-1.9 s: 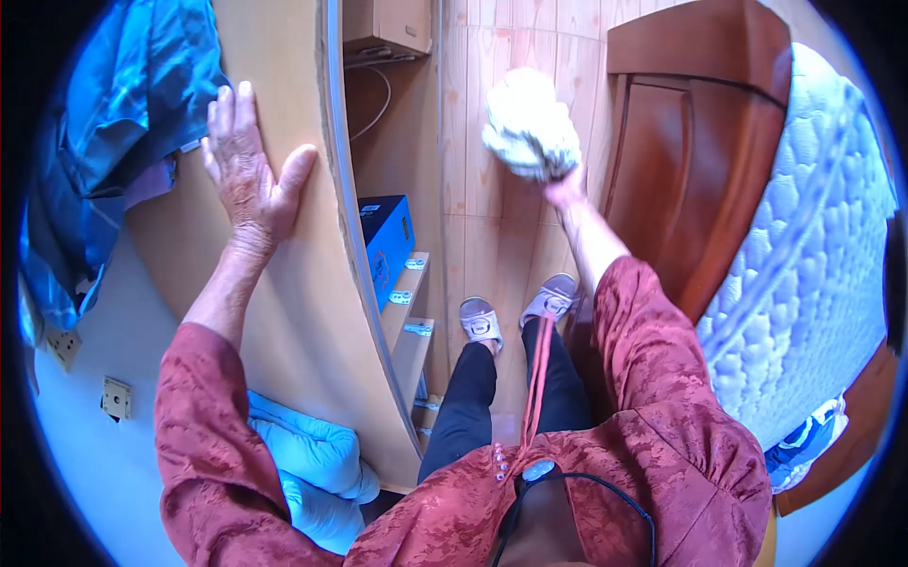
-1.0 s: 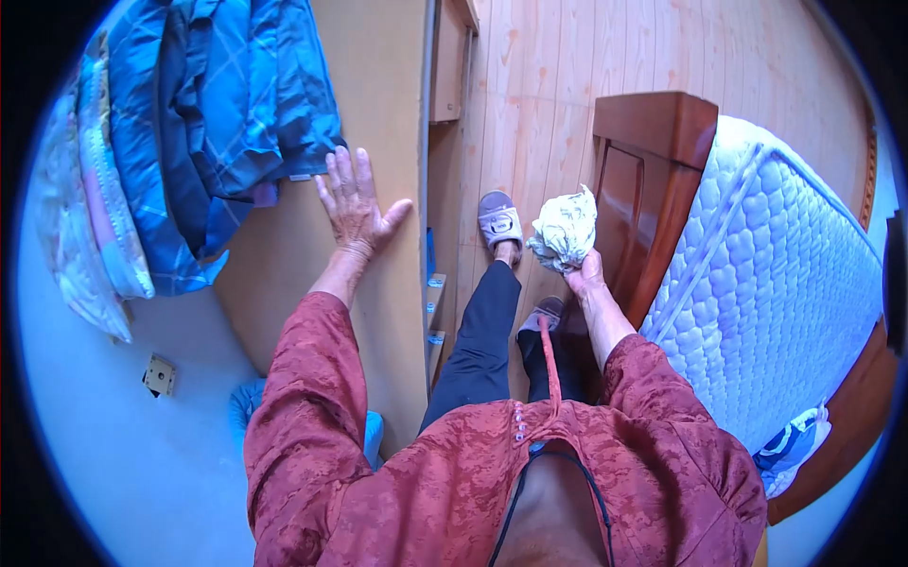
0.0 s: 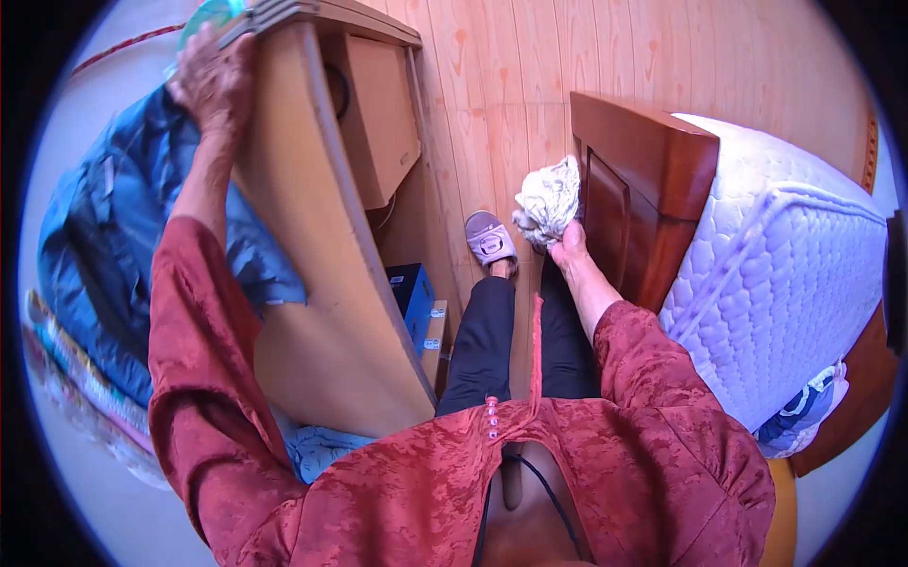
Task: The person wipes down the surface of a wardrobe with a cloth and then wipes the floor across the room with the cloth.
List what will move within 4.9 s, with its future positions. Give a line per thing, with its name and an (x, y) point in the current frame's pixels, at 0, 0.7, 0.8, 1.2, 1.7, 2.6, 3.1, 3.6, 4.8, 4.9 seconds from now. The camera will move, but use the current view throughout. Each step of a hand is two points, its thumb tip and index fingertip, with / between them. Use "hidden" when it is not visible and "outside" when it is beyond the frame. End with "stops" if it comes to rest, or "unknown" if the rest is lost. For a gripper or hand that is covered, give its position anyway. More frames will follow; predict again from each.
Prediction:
crumpled white cleaning cloth: (548, 201) (544, 155) (543, 125) (535, 28) (492, 186) (455, 105) (451, 86) (504, 61) (523, 83) (527, 121)
left hand: (250, 41)/(204, 24) (220, 56)/(215, 45) (229, 50)/(221, 34) (235, 47)/(219, 29) (233, 55)/(224, 41) (246, 40)/(215, 23) stops
right hand: (557, 206)/(541, 198) (544, 144)/(549, 144) (538, 112)/(545, 110) (550, 6)/(530, 4) (499, 193)/(489, 189) (477, 117)/(458, 121) (453, 77)/(452, 73) (533, 85)/(512, 79) (547, 97)/(537, 92) (543, 129)/(539, 122)

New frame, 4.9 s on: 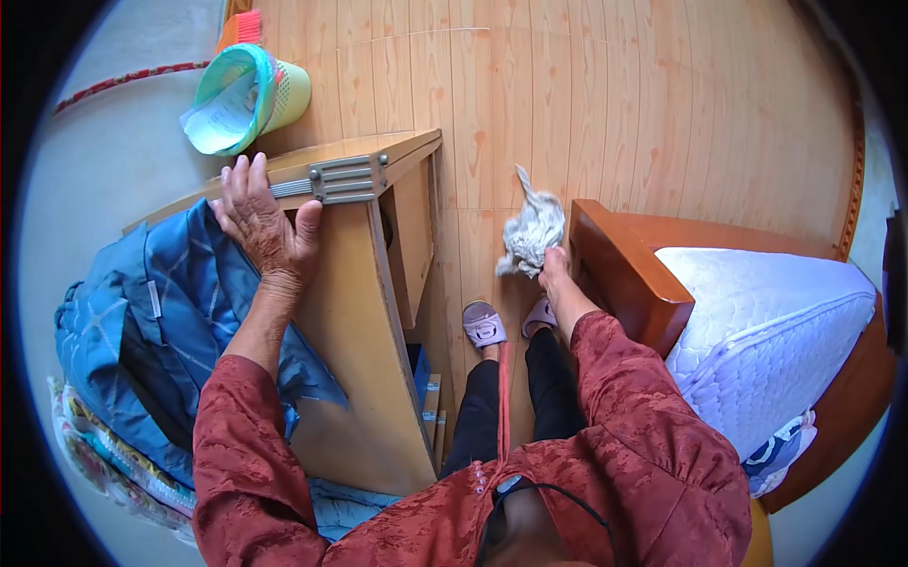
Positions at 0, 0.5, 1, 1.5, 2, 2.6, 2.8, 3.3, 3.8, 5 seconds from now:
crumpled white cleaning cloth: (532, 234) (538, 83) (590, 122) (587, 185) (614, 127) (665, 172) (672, 186) (650, 182) (621, 166) (559, 29)
left hand: (319, 203)/(257, 155) (318, 202)/(254, 155) (316, 201)/(250, 156) (313, 199)/(250, 154) (316, 201)/(253, 155) (325, 205)/(262, 156) (318, 228)/(262, 160) (346, 159)/(298, 105) (621, 210)/(608, 183) (651, 150)/(634, 137)
right hand: (545, 244)/(543, 235) (554, 92)/(549, 80) (619, 122)/(603, 107) (623, 196)/(617, 187) (654, 152)/(648, 141) (694, 195)/(687, 183) (692, 202)/(686, 193) (672, 203)/(669, 193) (633, 171)/(645, 184) (577, 33)/(568, 34)

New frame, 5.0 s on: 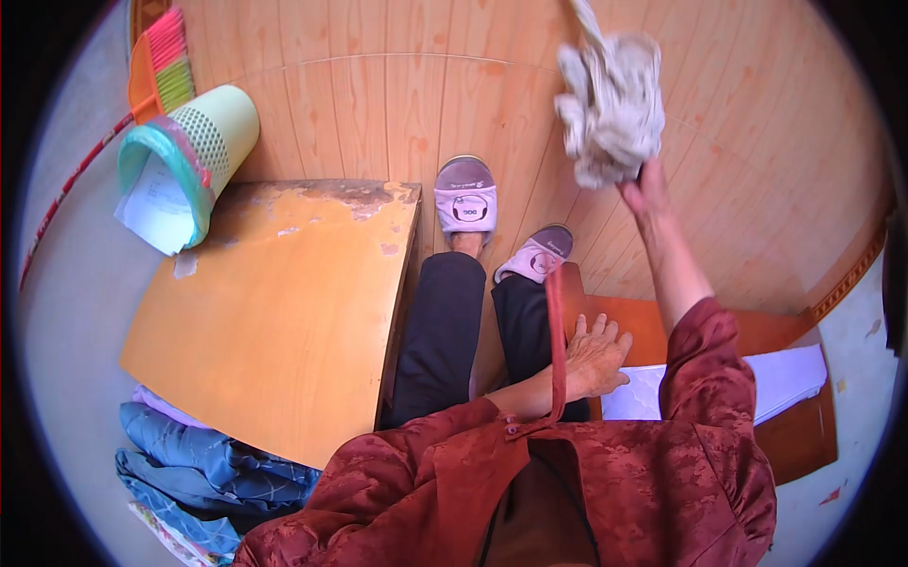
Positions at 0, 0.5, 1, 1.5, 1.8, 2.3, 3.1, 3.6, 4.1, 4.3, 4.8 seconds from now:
crumpled white cleaning cloth: (611, 111) (522, 101) (560, 94) (595, 253) (674, 138) (639, 110) (559, 11) (582, 122) (661, 249) (738, 252) (745, 179)
left hand: (620, 381)/(621, 339) (631, 375)/(641, 344) (615, 395)/(618, 359) (598, 390)/(598, 366) (612, 392)/(612, 361) (616, 394)/(618, 359) (621, 386)/(623, 355) (601, 368)/(602, 330) (494, 444)/(491, 415) (465, 493)/(461, 461) (412, 559)/(397, 536)
right hand: (634, 135)/(620, 118) (481, 131)/(509, 112) (613, 134)/(588, 116) (605, 242)/(602, 241) (677, 137)/(696, 145) (697, 175)/(688, 152) (616, 42)/(625, 27) (686, 184)/(666, 154) (729, 360)/(744, 331) (759, 422)/(778, 401) (612, 528)/(618, 519)

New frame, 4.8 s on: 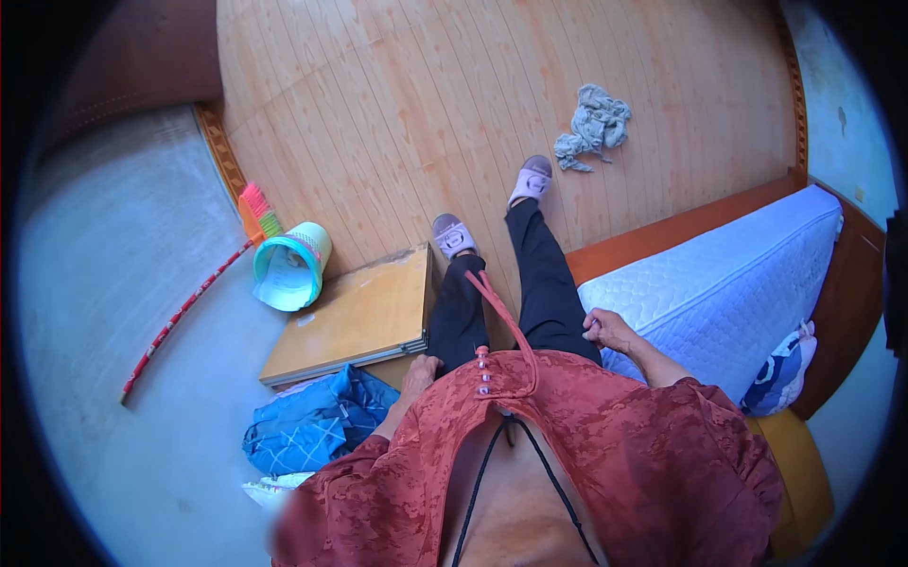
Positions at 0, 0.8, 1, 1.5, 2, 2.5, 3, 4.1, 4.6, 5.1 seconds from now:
crumpled white cleaning cloth: (596, 125) (596, 125) (596, 125) (596, 125) (592, 120) (594, 122) (616, 194) (526, 71) (616, 209) (622, 234)
left hand: (449, 376)/(439, 364) (514, 292)/(507, 295) (488, 268)/(482, 273) (483, 128)/(478, 118) (505, 84)/(505, 72) (502, 90)/(510, 76) (497, 92)/(509, 79) (492, 89)/(500, 76) stops
right hand: (586, 335)/(587, 327) (644, 280)/(632, 285) (622, 273)/(610, 279) (633, 162)/(636, 164) (599, 122)/(617, 103) (588, 132)/(600, 114) (611, 203)/(616, 210) (551, 69)/(548, 61) (620, 222)/(621, 223) (635, 220)/(635, 231)

